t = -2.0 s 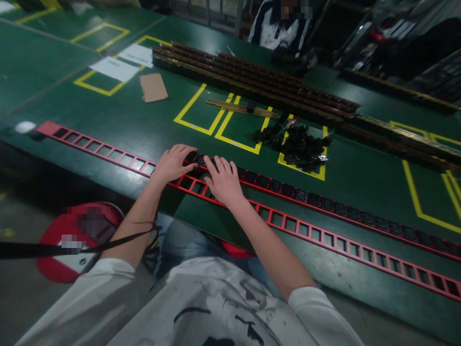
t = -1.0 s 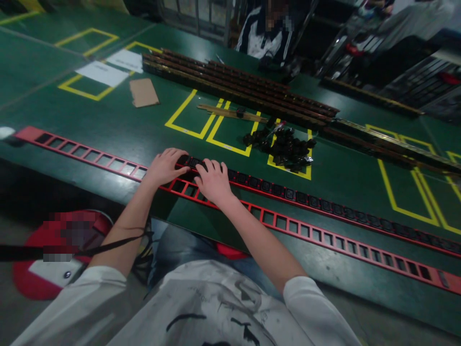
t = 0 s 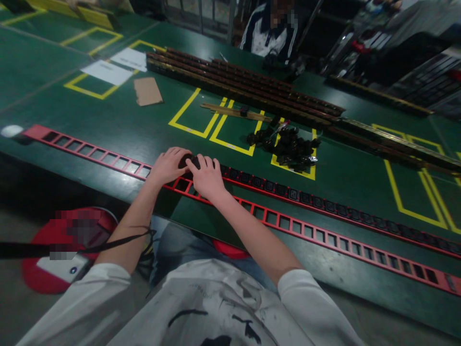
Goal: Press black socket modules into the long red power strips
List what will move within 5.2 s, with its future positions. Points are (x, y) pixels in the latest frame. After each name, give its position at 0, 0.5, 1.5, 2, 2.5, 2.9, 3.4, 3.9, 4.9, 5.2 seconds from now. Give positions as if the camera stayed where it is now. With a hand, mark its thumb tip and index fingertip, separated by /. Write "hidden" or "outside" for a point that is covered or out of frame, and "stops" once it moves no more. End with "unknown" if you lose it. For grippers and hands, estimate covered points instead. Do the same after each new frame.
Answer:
long red power strip housing: (311, 202) (311, 202) (311, 202) (372, 224) (326, 210) (287, 197) (274, 188) (263, 166) (274, 156) (277, 146)
left hand: (189, 165)/(192, 155) (190, 165)/(192, 155) (190, 165)/(188, 154) (240, 184)/(244, 163) (211, 177)/(213, 166) (196, 174)/(198, 158) (236, 182)/(235, 166) (222, 158)/(215, 143) unknown
right hand: (195, 172)/(187, 159) (196, 172)/(187, 157) (251, 197)/(247, 183) (307, 207)/(308, 193) (274, 198)/(275, 186) (291, 205)/(291, 188) (301, 202)/(306, 190) (280, 178)/(287, 164) (304, 182)/(317, 163) (311, 167)/(319, 154)

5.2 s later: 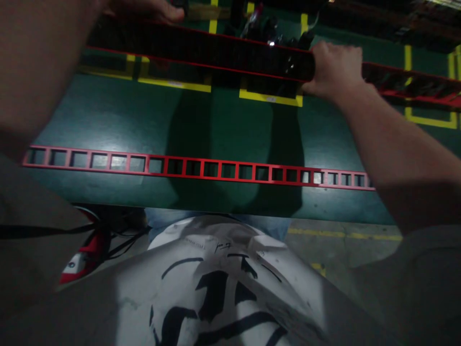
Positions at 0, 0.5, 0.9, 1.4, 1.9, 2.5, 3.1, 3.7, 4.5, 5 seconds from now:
long red power strip housing: (238, 56) (243, 37) (241, 35) (240, 17) (243, 14) (242, 18) (247, 7) (257, 29) (260, 8) (250, 127)
right hand: (300, 84)/(311, 57) (306, 72)/(307, 48) (306, 69)/(308, 42) (304, 56)/(314, 30) (300, 41)/(309, 9) (289, 58)/(296, 32) (305, 60)/(314, 36) (299, 63)/(309, 45) outside/(339, 29) (315, 131)/(320, 141)

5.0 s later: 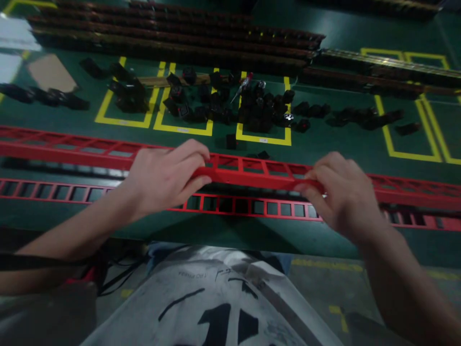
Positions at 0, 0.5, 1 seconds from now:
long red power strip housing: (241, 171) (229, 232) (225, 233)
left hand: (210, 175)/(200, 168) (192, 237)/(189, 240) (194, 239)/(189, 241)
right hand: (295, 178)/(302, 185) (266, 248)/(270, 254) (258, 241)/(262, 246)

